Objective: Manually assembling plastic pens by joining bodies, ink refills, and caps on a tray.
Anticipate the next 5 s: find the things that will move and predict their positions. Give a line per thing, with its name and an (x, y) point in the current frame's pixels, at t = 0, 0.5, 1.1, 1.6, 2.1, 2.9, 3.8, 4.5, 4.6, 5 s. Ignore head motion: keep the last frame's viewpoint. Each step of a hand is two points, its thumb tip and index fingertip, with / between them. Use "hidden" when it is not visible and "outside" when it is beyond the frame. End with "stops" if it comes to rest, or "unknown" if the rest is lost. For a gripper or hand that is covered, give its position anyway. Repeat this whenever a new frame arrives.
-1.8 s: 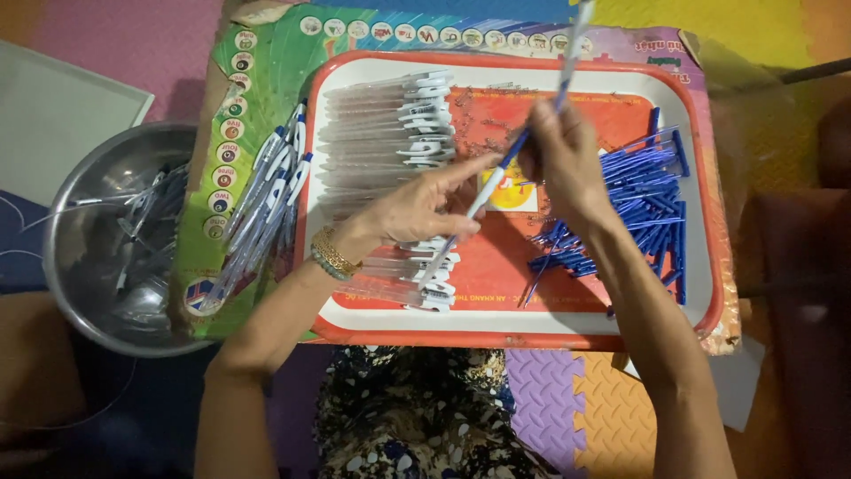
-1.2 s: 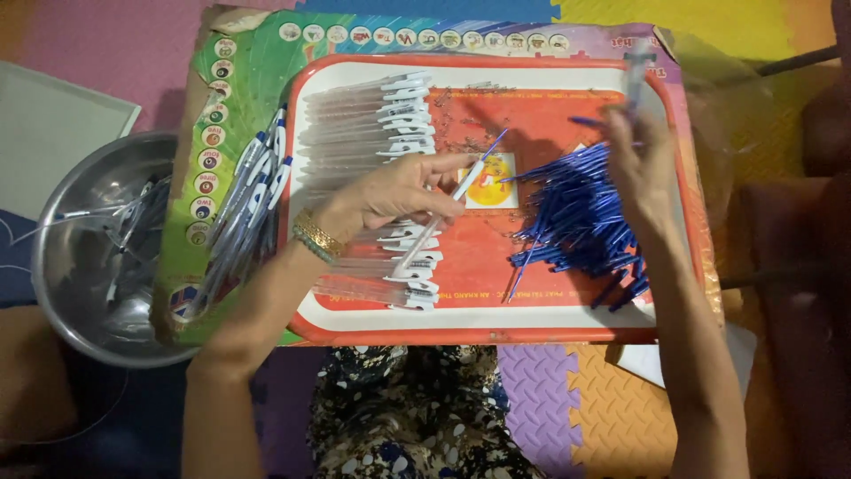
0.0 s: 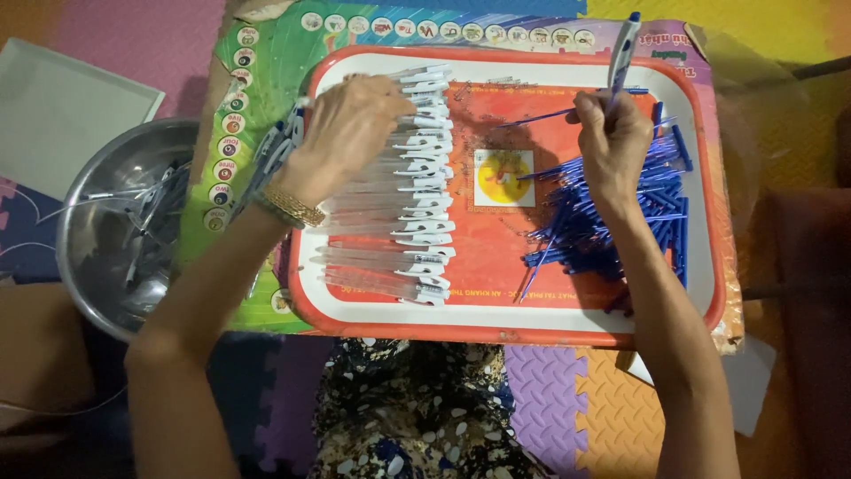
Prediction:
clear pen with white clip and blue button: (620, 72) (671, 74) (667, 76) (687, 78) (678, 69) (563, 154) (575, 163) (564, 110) (545, 97) (633, 46)
blue ink refill: (553, 116) (559, 135) stops
clear pen with white clip: hidden hidden hidden (273, 233) (286, 212) (432, 180) (452, 179) (452, 197) (450, 211) (449, 240)
left hand: (389, 113)/(414, 108) (282, 134)/(276, 106) (282, 181)/(271, 168) (315, 201)/(296, 173) (307, 196)/(290, 175) (443, 190)/(445, 156) (466, 189)/(466, 155) (468, 203)/(475, 169) (467, 215)/(478, 172) (461, 246)/(495, 170)
right hand: (580, 102)/(579, 107) (653, 100)/(649, 116) (649, 105)/(644, 115) (655, 103)/(646, 105) (645, 99)/(639, 103) (472, 167)/(485, 160) (479, 159)/(492, 154) (517, 137)/(498, 109) (500, 147)/(486, 141) (602, 78)/(599, 87)

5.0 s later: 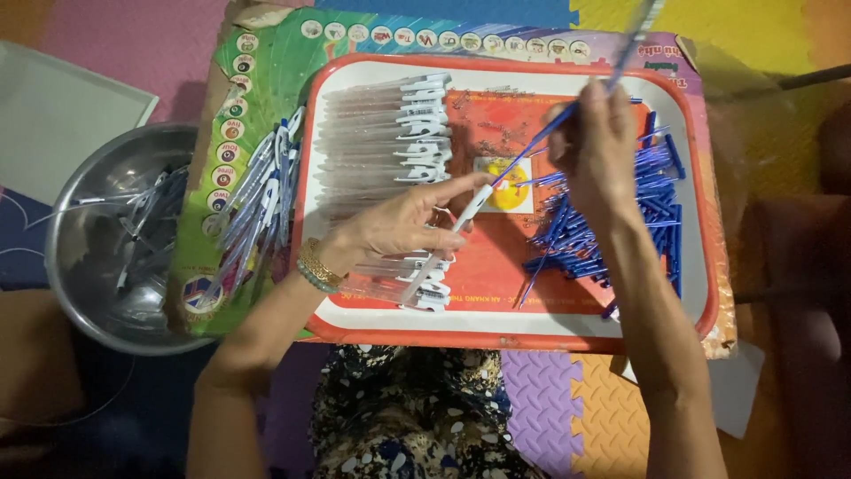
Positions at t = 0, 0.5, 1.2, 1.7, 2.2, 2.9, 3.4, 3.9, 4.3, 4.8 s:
clear pen with white clip and blue button: (625, 56) (640, 82) (623, 76) (639, 74) (689, 70) (695, 62) (678, 93) (556, 130) (555, 139) (555, 146)
clear pen with white clip: (447, 243) (443, 236) (402, 124) (379, 95) (383, 94) hidden hidden hidden hidden hidden
blue ink refill: (489, 190) (494, 173) (538, 120) (540, 119) (574, 120) (567, 134) (567, 134) hidden hidden hidden
clear pen with white clip: hidden hidden hidden hidden hidden (235, 182) (266, 126) (421, 173) (436, 180) (440, 183)
left hand: (458, 250)/(491, 174) (456, 232)/(485, 168) (438, 118)/(434, 128) (384, 118)/(404, 98) (487, 148)/(493, 151) (253, 164)/(251, 139) (275, 122)/(275, 96) (424, 168)/(435, 127) (441, 176)/(456, 140) (448, 180)/(457, 142)
right hand: (595, 86)/(592, 95) (604, 122)/(603, 127) (591, 101)/(583, 109) (594, 102)/(589, 107) (644, 89)/(635, 89) (673, 70)/(634, 109) (640, 84)/(602, 101) (480, 142)/(490, 137) (473, 150)/(481, 146) (466, 157)/(474, 152)

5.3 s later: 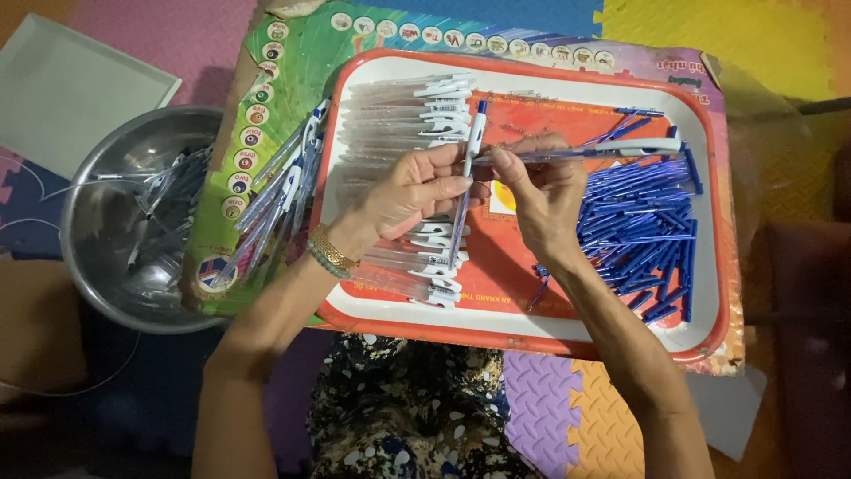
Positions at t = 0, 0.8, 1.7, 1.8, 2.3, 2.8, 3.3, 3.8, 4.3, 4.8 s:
clear pen with white clip and blue button: (578, 154) (578, 158) (566, 103) (599, 79) (661, 114) (676, 83) (661, 87) (678, 85) (693, 90) (699, 90)
clear pen with white clip: (465, 184) (464, 183) (466, 227) (471, 238) (454, 236) (423, 169) (427, 114) (405, 84) stops
blue ink refill: hidden hidden hidden (487, 214) (495, 184) (563, 125) (567, 120) (567, 125) (581, 121) (583, 138)
left hand: (468, 182)/(484, 150) (469, 182)/(478, 143) (474, 226)/(496, 171) (483, 235)/(510, 170) (468, 229)/(502, 173) (444, 170)/(447, 155) (463, 104)/(458, 111) (427, 105)/(441, 81) (438, 109)/(447, 81) (273, 149)/(273, 132)
right hand: (498, 153)/(507, 153) (503, 159)/(508, 158) (529, 140)/(520, 161) (566, 118)/(550, 142) (640, 130)/(641, 131) (632, 95)/(617, 110) (618, 96)/(612, 113) (632, 102)/(619, 115) (652, 100)/(636, 112) (684, 98)/(696, 94)

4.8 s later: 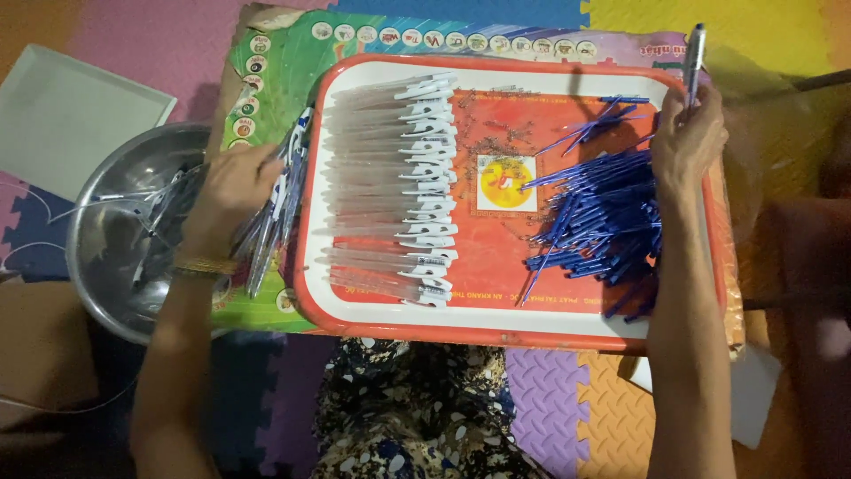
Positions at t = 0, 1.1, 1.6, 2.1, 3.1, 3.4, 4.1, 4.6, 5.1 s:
clear pen with white clip and blue button: (693, 77) (496, 86) (554, 82) (573, 154) (622, 96) (546, 95) (678, 87) (656, 73) (618, 85)
clear pen with white clip: (273, 173) (323, 117) (446, 184) (454, 182) (459, 199) (464, 217) (450, 226) (418, 153) (417, 111)
blue ink refill: hidden hidden hidden hidden hidden hidden (501, 170) (547, 126) (560, 124)
left hand: (272, 163)/(271, 146) (299, 138)/(306, 116) (445, 190)/(456, 169) (463, 189)/(469, 158) (468, 203)/(476, 175) (476, 216)/(492, 168) (461, 225)/(491, 169) (433, 143)/(451, 139) (450, 104)/(458, 106)
right hand: (677, 86)/(691, 82) (479, 106)/(456, 108) (531, 86)/(495, 101) (489, 162)/(506, 159) (554, 118)/(507, 133) (509, 138)/(499, 159) (656, 114)/(667, 89) (616, 97)/(614, 104) (591, 108)/(589, 108)

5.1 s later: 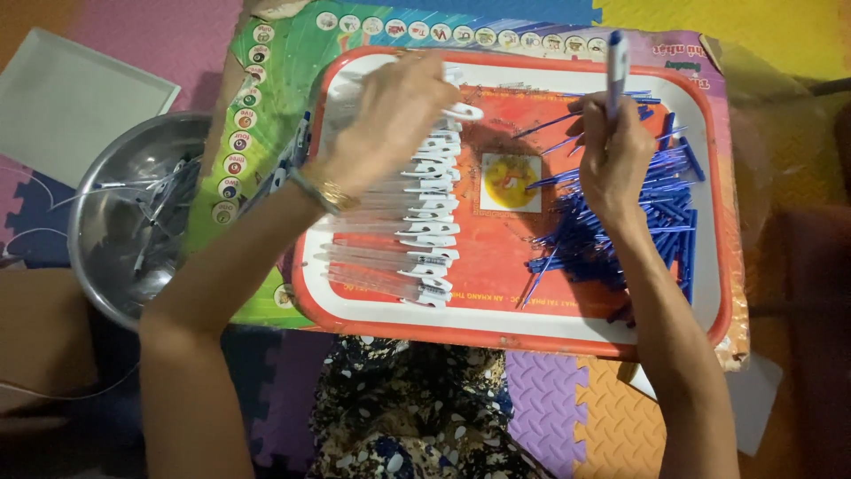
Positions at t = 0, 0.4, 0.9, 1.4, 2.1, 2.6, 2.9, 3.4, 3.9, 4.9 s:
clear pen with white clip and blue button: (614, 82) (651, 66) (733, 71) (742, 58) (727, 72) (733, 75) (601, 140) (550, 160) (558, 162) (556, 97)
clear pen with white clip: (412, 106) (388, 87) (397, 88) hidden hidden hidden hidden hidden hidden hidden
blue ink refill: (556, 121) (547, 124) (581, 135) (581, 135) (581, 135) hidden hidden hidden hidden hidden
clear pen with white clip: hidden hidden hidden (271, 183) (268, 171) (250, 149) (373, 163) (431, 180) (441, 184) (454, 226)
left hand: (445, 100)/(453, 102) (393, 100)/(411, 71) (509, 145)/(500, 151) (291, 164)/(282, 130) (305, 151)/(295, 138) (264, 132)/(260, 129) (393, 168)/(397, 129) (450, 191)/(454, 156) (457, 200)/(459, 157) (470, 231)/(483, 209)
right hand: (587, 105)/(585, 106) (604, 97)/(601, 94) (687, 88)/(681, 83) (702, 86)/(685, 83) (701, 90)/(667, 99) (722, 86)/(673, 105) (548, 126)/(542, 138) (467, 164)/(486, 157) (473, 166)/(489, 163) (506, 148)/(503, 164)

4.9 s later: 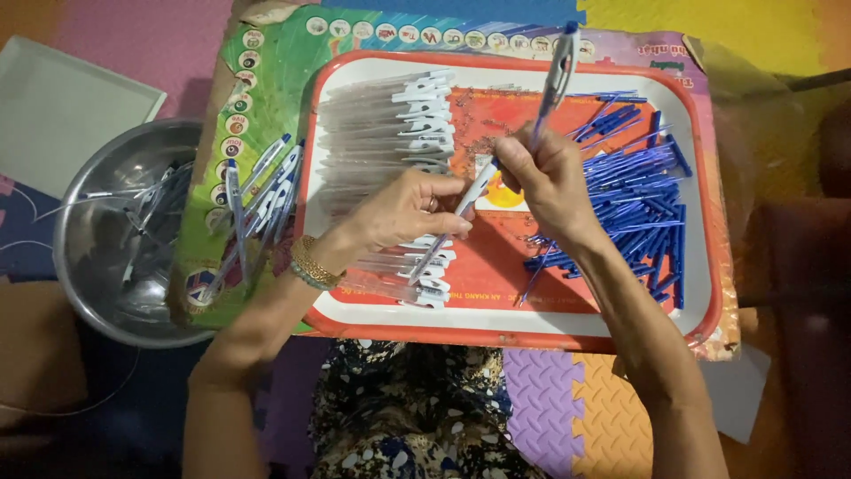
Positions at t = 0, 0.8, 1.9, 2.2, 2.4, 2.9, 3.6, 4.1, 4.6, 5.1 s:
clear pen with white clip and blue button: (551, 93) (666, 81) (614, 67) (620, 67) (663, 60) (687, 53) (682, 69) (574, 139) (581, 159) (572, 187)
clear pen with white clip: (451, 224) (451, 232) (381, 103) (384, 96) hidden hidden hidden hidden hidden hidden
blue ink refill: hidden (516, 150) (547, 116) (535, 131) (558, 123) hidden hidden hidden hidden hidden
clear pen with white clip: hidden hidden hidden hidden hidden hidden (252, 161) (419, 152) (454, 174) (451, 174)
left hand: (467, 228)/(479, 206) (465, 225)/(497, 163) (382, 133)/(403, 106) (487, 162)/(504, 129) (499, 150)/(507, 147) (276, 126)/(280, 93) (269, 145)/(261, 119) (429, 149)/(431, 123) (469, 192)/(476, 130) (462, 180)/(470, 141)
right hand: (502, 144)/(498, 161) (628, 113)/(613, 127) (583, 101)/(577, 102) (581, 103)/(570, 113) (624, 89)/(612, 102) (673, 79)/(677, 76) (655, 76)/(629, 89) (486, 150)/(514, 134) (490, 163)/(508, 151) (474, 172)/(495, 167)

